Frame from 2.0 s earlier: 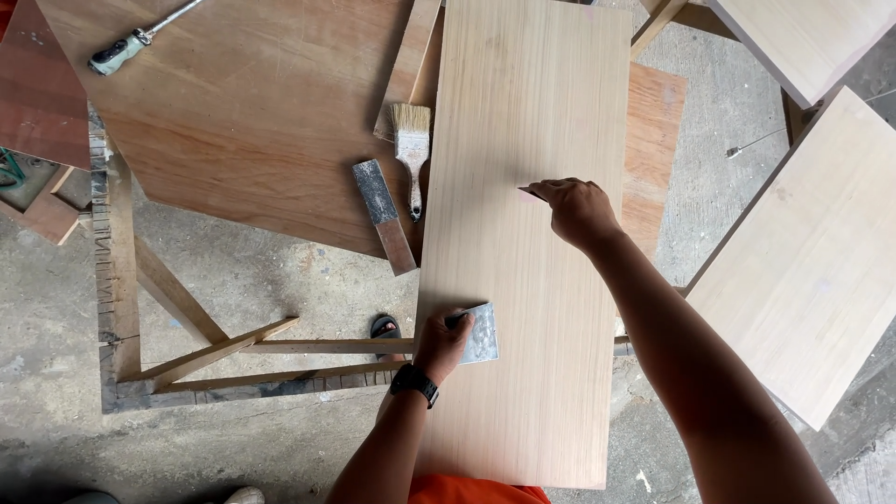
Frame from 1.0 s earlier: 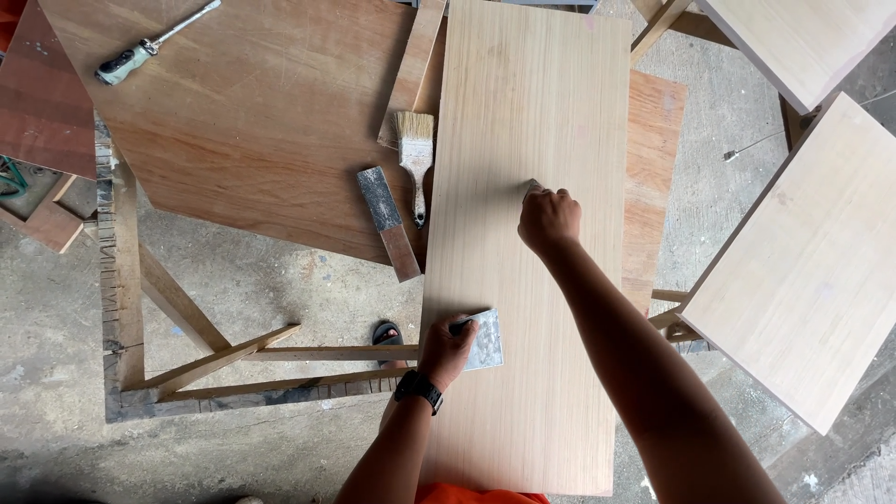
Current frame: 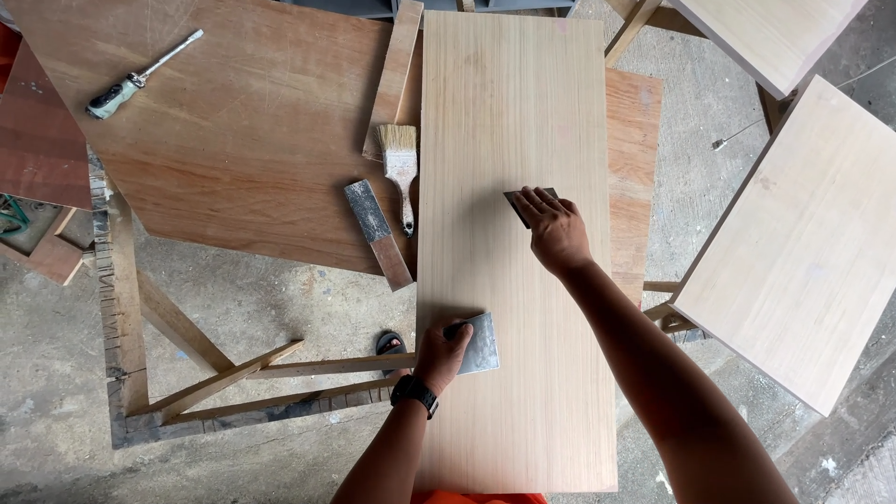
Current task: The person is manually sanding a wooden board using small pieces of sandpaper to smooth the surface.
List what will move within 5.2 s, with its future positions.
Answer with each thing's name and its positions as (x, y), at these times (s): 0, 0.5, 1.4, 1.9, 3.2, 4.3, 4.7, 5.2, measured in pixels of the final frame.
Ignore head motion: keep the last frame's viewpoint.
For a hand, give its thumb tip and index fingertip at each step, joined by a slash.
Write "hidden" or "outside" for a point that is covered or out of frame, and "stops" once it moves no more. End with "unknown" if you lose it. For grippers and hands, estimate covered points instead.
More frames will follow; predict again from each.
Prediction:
flat metal scraper blade: (476, 343) (474, 345) (472, 342) (459, 427) outside outside outside outside
flat metal scraper blade: (526, 204) (525, 225) (500, 269) (497, 476) outside outside (601, 481) (572, 452)
left hand: (467, 329)/(469, 332) (469, 330)/(470, 334) (466, 327)/(465, 336) (451, 412)/(456, 406) outside outside outside outside
right hand: (541, 221)/(515, 196) (551, 235)/(518, 219) (521, 288)/(499, 265) (529, 487)/(487, 489) outside outside (621, 501)/(599, 476) (602, 467)/(573, 449)

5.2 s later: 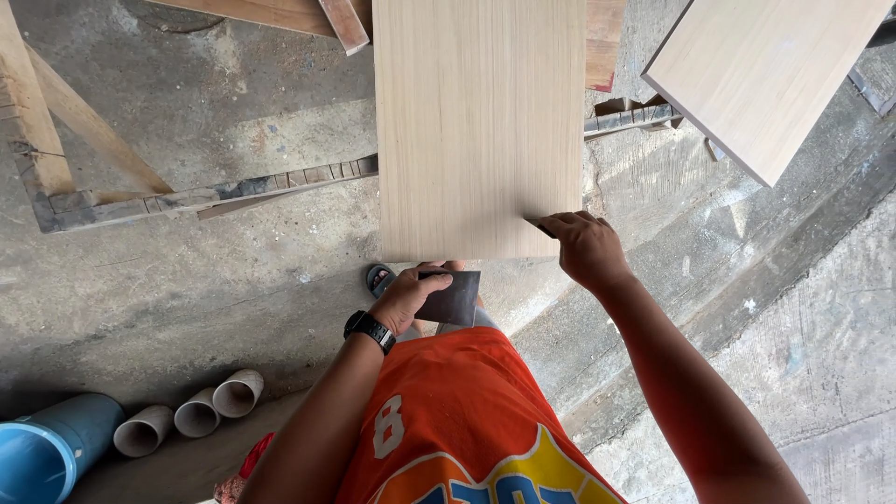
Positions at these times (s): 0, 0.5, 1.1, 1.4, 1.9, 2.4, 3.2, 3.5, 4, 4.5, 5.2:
flat metal scraper blade: (448, 298) (454, 277) (437, 291) (361, 304) (390, 292) (359, 252) (376, 250) (381, 239) (427, 192) (424, 180) (423, 182)
flat metal scraper blade: (540, 225) (548, 243) (547, 241) (475, 275) (422, 284) (424, 242) (423, 238) (425, 233) (516, 14) outside outside
left hand: (452, 276)/(457, 273) (445, 263)/(447, 255) (434, 273)/(438, 266) (350, 289)/(354, 284) (377, 275)/(377, 270) (351, 232)/(357, 233) (369, 231)/(378, 233) (374, 216)/(382, 221) (419, 174)/(426, 178) (420, 163)/(418, 174) (420, 167)/(421, 177)
right hand: (568, 233)/(542, 223) (577, 253)/(545, 237) (577, 255)/(545, 239) (492, 291)/(470, 268) (444, 300)/(406, 286) (454, 247)/(426, 240) (449, 244)/(421, 234) (452, 240)/(423, 230) (543, 29)/(519, 9) outside outside

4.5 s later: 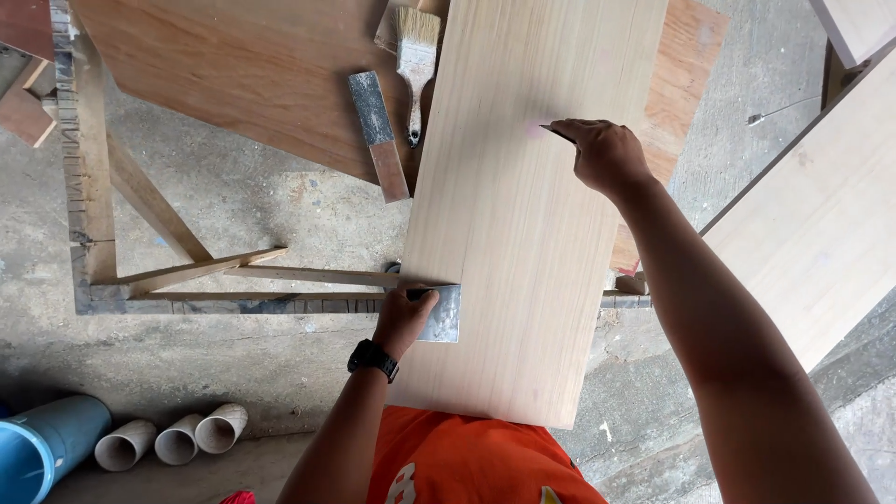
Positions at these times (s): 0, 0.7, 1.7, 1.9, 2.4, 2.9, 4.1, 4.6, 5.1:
flat metal scraper blade: (557, 132) (552, 133) (559, 141) (561, 142) (563, 142) (549, 171) (549, 151) (574, 128) (565, 129)
right hand: (583, 141)/(551, 128) (579, 149)/(544, 125) (560, 168)/(534, 145) (558, 169)/(535, 146) (549, 165)/(538, 145) (566, 197)/(543, 166) (544, 173)/(535, 139) (588, 140)/(552, 130) (578, 147)/(542, 122)

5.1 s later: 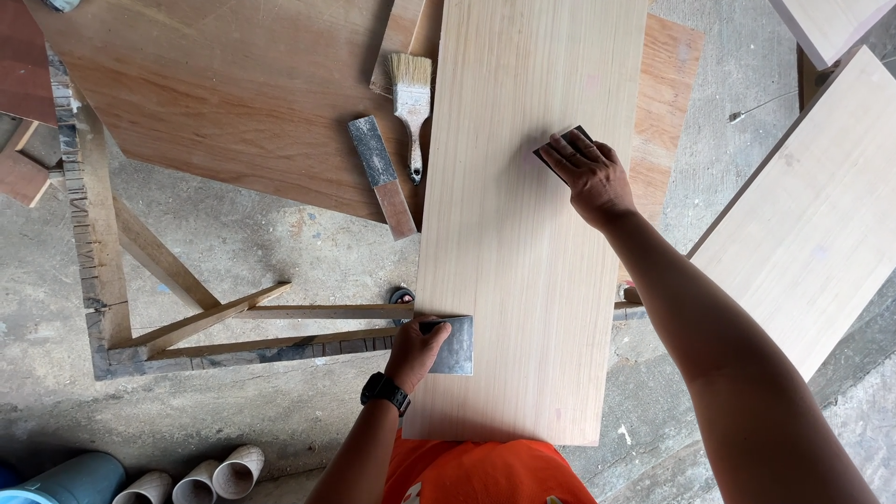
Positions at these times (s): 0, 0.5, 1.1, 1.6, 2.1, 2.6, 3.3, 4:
flat metal scraper blade: (448, 344) (449, 344) (450, 341) (451, 340) (485, 339) (467, 340) (453, 330) (509, 419)
flat metal scraper blade: (563, 153) (567, 165) (490, 160) (515, 298) (528, 354) (553, 221) (530, 187) (554, 503)
left hand: (447, 330)/(449, 334) (448, 329)/(448, 334) (450, 325)/(449, 332) (453, 316)/(449, 321) (486, 319)/(486, 316) (456, 319)/(460, 317) (449, 311)/(452, 312) (502, 402)/(505, 403)
right hand: (576, 168)/(540, 148) (585, 188)/(544, 161) (494, 184)/(489, 177) (528, 310)/(513, 287) (542, 375)/(510, 355) (581, 235)/(545, 213) (568, 200)/(533, 185) outside

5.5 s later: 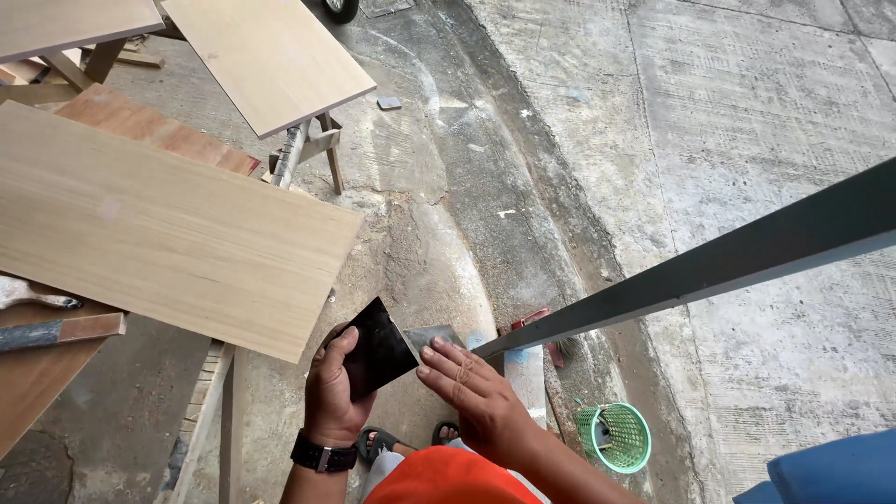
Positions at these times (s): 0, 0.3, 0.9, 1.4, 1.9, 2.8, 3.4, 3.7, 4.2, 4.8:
flat metal scraper blade: (375, 347) (377, 398) (272, 497) outside outside outside outside outside outside outside
flat metal scraper blade: (435, 349) (417, 386) (311, 485) outside outside outside outside outside outside outside
left hand: (356, 331)/(359, 324) (373, 407)/(364, 378) (252, 475)/(252, 464) outside outside outside outside outside outside outside
right hand: (457, 389)/(420, 373) (441, 452)/(435, 385) outside outside outside outside outside outside outside outside

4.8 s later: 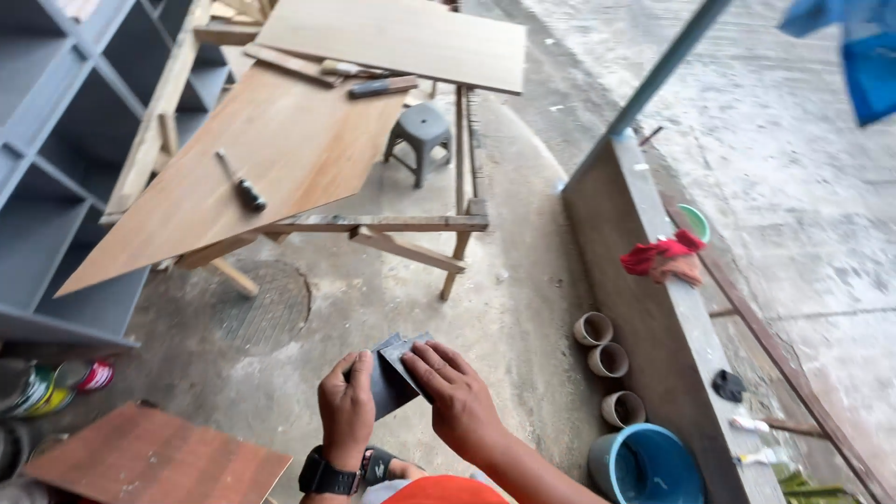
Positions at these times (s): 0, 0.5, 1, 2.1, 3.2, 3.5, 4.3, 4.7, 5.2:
flat metal scraper blade: (388, 377) (536, 442) (567, 480) (532, 484) (525, 458) (524, 444) (508, 481) (525, 461) (560, 487)
flat metal scraper blade: (409, 358) (570, 453) (606, 497) (582, 503) outside outside (600, 469) (626, 472) (598, 464)
left hand: (362, 353)/(369, 384) (522, 412)/(518, 445) (555, 447)/(549, 482) (519, 453)/(522, 467) (536, 442)/(520, 482) (526, 452)/(519, 483) (513, 436)/(512, 474) (540, 467)/(518, 460) (562, 477)/(553, 479)
right hand: (433, 375)/(406, 355) (598, 486)/(571, 452) outside/(608, 498) outside/(578, 502) outside outside (614, 496)/(605, 466) (638, 469)/(641, 459) (607, 454)/(607, 461)

